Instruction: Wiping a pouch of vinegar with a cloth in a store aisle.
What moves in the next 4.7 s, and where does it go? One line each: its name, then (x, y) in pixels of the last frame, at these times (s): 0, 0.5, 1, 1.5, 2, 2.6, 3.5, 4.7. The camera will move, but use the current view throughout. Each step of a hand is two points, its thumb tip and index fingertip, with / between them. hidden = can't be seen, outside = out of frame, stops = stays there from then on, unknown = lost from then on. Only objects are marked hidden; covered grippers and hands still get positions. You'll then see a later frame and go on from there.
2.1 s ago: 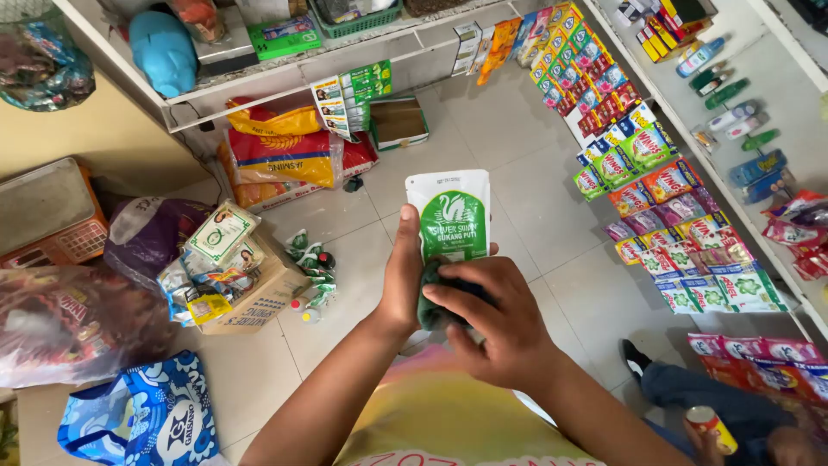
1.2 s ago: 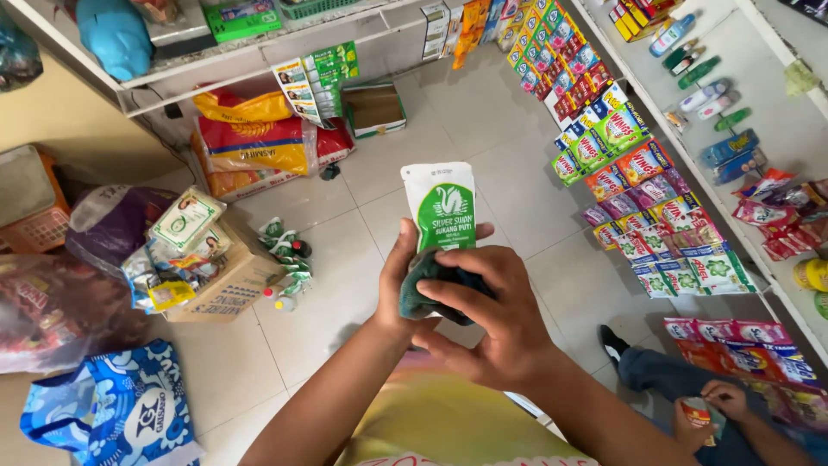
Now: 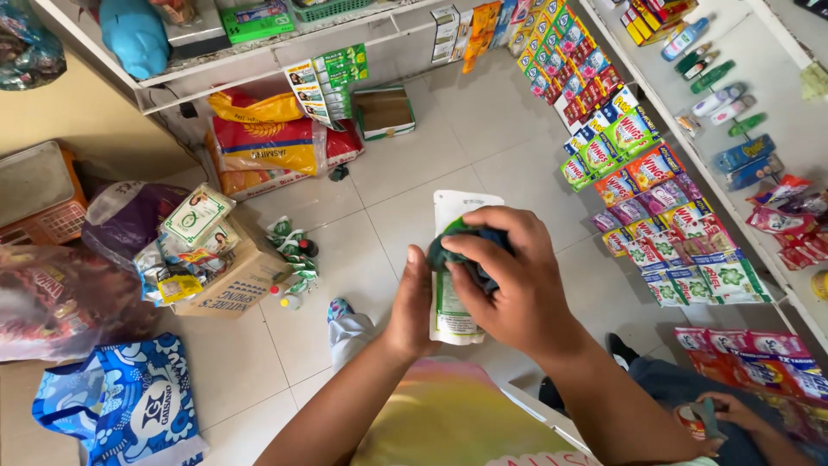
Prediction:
green and white vinegar pouch: (463, 267) (450, 258) (430, 251) (452, 275) (451, 265) (467, 290) (458, 277) (444, 278)
dark green cloth: (466, 254) (444, 272) (423, 308) (449, 232) (432, 256) (440, 238) (480, 211) (440, 247)
left hand: (410, 247)/(477, 243) (378, 240)/(448, 218) (362, 233)/(435, 205) (393, 264)/(463, 238) (394, 254)/(457, 238) (431, 286)/(471, 237) (416, 259)/(463, 234) (422, 270)/(439, 229)
right hand: (454, 264)/(452, 241) (440, 285)/(430, 272) (422, 328)/(415, 310) (445, 242)/(444, 220) (433, 277)/(419, 247) (440, 254)/(431, 227) (505, 246)/(492, 183) (470, 258)/(446, 235)

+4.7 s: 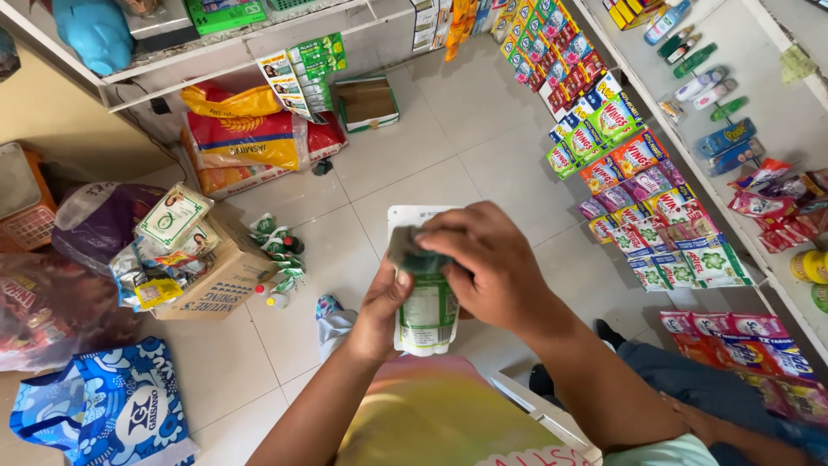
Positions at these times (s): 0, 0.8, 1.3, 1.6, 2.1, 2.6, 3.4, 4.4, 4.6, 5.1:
green and white vinegar pouch: (426, 281) (429, 283) (418, 279) (433, 294) (425, 292) (413, 280) (432, 292) (429, 299) (421, 295) (433, 301)
dark green cloth: (419, 250) (431, 229) (446, 212) (412, 232) (455, 208) (438, 234) (401, 255) (404, 255) (419, 256) (417, 247)
left hand: (402, 274)/(420, 230) (410, 287)/(428, 228) (402, 297)/(425, 225) (425, 309)/(449, 245) (405, 304)/(433, 236) (393, 292)/(417, 215) (417, 295)/(452, 276) (413, 313)/(446, 260) (409, 310)/(439, 250) (415, 316)/(437, 250)
right hand: (451, 260)/(424, 238) (467, 241)/(438, 211) (475, 225)/(453, 195) (434, 251)/(420, 218) (464, 229)/(459, 205) (448, 254)/(437, 236) (432, 273)/(413, 261) (431, 278)/(415, 259) (442, 275)/(426, 261) (439, 267)/(424, 248)

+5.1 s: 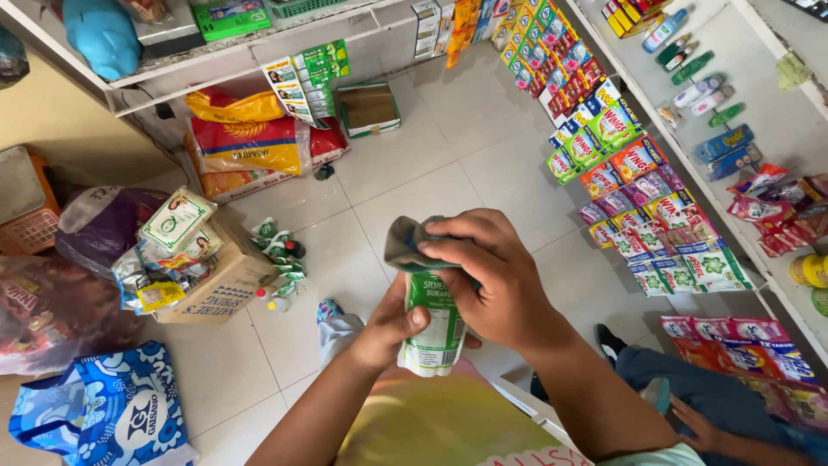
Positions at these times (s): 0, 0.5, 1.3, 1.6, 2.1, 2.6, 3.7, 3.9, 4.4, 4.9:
green and white vinegar pouch: (435, 300) (414, 285) (435, 301) (425, 293) (418, 286) (414, 285) (419, 292) stops
dark green cloth: (419, 246) (429, 239) (407, 251) (421, 242) (421, 248) (437, 239) (429, 240) (425, 245) (426, 240) (430, 240)
left hand: (418, 315)/(438, 251) (393, 302)/(409, 213) (420, 311)/(446, 270) (403, 302)/(429, 239) (391, 293)/(423, 226) (386, 292)/(413, 223) (396, 301)/(421, 235) (407, 304)/(425, 237) (391, 293)/(407, 221) (411, 302)/(427, 231)
right hand: (441, 266)/(426, 247) (451, 263)/(437, 244) (432, 276)/(416, 253) (447, 265)/(432, 248) (445, 271)/(432, 254) (459, 264)/(444, 239) (450, 265)/(439, 242) (447, 269)/(435, 251) (448, 266)/(436, 245) (454, 266)/(442, 245)

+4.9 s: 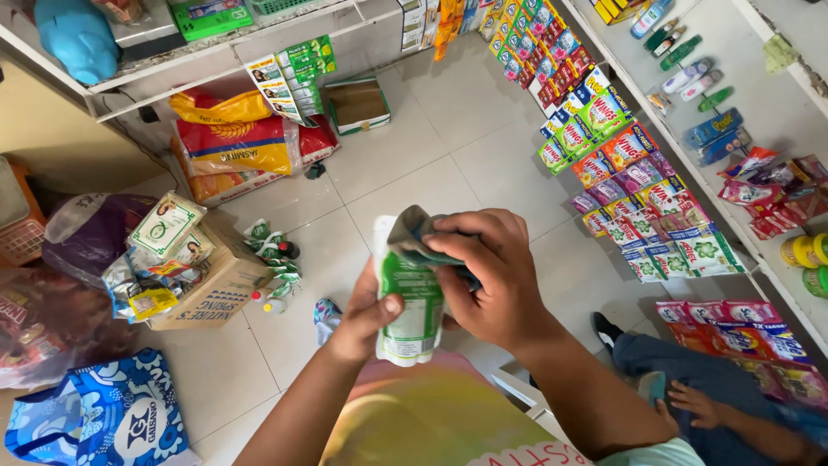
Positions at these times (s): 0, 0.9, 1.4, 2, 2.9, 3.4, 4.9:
green and white vinegar pouch: (409, 290) (386, 288) (396, 297) (406, 306) (388, 292) (408, 302) (403, 286)
dark green cloth: (420, 238) (416, 235) (395, 249) (401, 247) (408, 244) (402, 246) (385, 249)
left hand: (403, 301)/(419, 229) (347, 294)/(398, 232) (364, 303)/(409, 246) (379, 310)/(412, 250) (366, 299)/(397, 238) (388, 300)/(422, 251) (390, 261)/(404, 243)
right hand: (446, 263)/(432, 243) (439, 257)/(425, 237) (419, 275)/(405, 257) (422, 271)/(410, 250) (431, 270)/(415, 244) (425, 269)/(409, 246) (409, 284)/(400, 248)

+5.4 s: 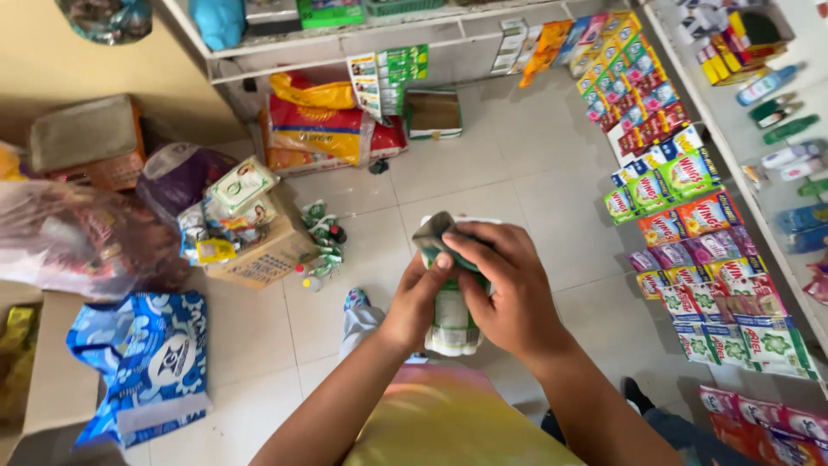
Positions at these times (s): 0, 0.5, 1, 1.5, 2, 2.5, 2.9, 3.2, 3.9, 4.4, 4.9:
green and white vinegar pouch: (454, 287) (416, 238) (417, 256) (428, 242) (445, 232) (444, 216) (456, 216) (458, 217) (506, 173) (471, 161) (425, 171)
dark green cloth: (446, 245) (401, 275) (396, 200) (413, 296) (424, 306) (418, 283) (421, 240) (454, 168) (514, 106) (472, 176) (452, 209)
left hand: (443, 261)/(458, 241) (351, 203)/(422, 194) (360, 215)/(431, 209) (362, 200)/(443, 181) (384, 184)/(464, 177) (372, 198)/(478, 197) (389, 207)/(457, 192) (395, 197)/(476, 184) (454, 160)/(511, 151) (431, 149)/(487, 136) (389, 162)/(439, 159)
right hand: (461, 270)/(448, 237) (417, 297)/(399, 278) (401, 219)/(394, 189) (405, 322)/(416, 289) (445, 326)/(424, 308) (416, 323)/(421, 278) (423, 260)/(431, 230) (446, 185)/(462, 152) (519, 136)/(517, 98) (519, 184)/(484, 170) (464, 237)/(457, 213)

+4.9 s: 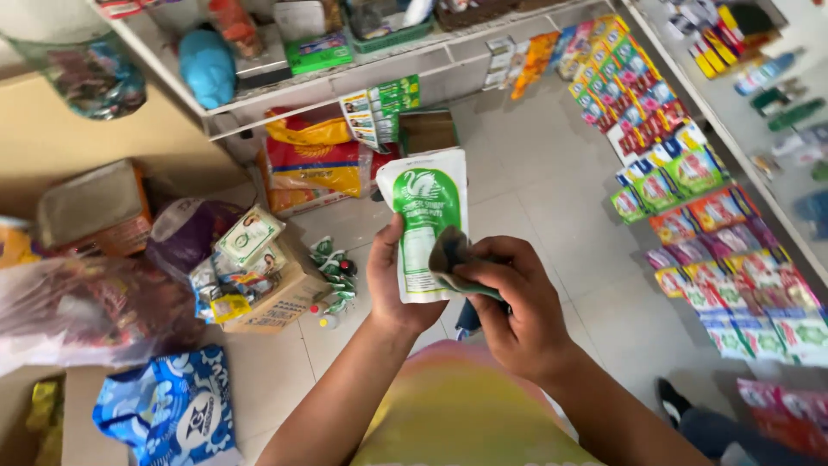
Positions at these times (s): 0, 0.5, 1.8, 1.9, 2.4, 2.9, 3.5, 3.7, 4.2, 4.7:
green and white vinegar pouch: (428, 225) (458, 244) (464, 296) (450, 288) (471, 306) (477, 303) (466, 294) (476, 310) (452, 287) (447, 277)
dark green cloth: (458, 264) (493, 285) (456, 290) (439, 316) (461, 279) (469, 281) (442, 311) (470, 264) (442, 303) (424, 340)
left hand: (392, 219)/(440, 213) (462, 256)/(473, 214) (426, 283)/(464, 268) (408, 269)/(457, 267) (431, 280)/(480, 273) (424, 275)/(476, 269) (411, 267)/(477, 268) (436, 282)/(484, 279) (404, 266)/(465, 267) (399, 255)/(466, 250)
right hand: (473, 289)/(463, 269) (500, 316)/(498, 289) (471, 315)/(464, 280) (458, 345)/(443, 311) (487, 307)/(470, 273) (500, 307)/(475, 276) (483, 332)/(450, 309) (486, 285)/(480, 258) (474, 321)/(445, 294) (445, 366)/(423, 342)

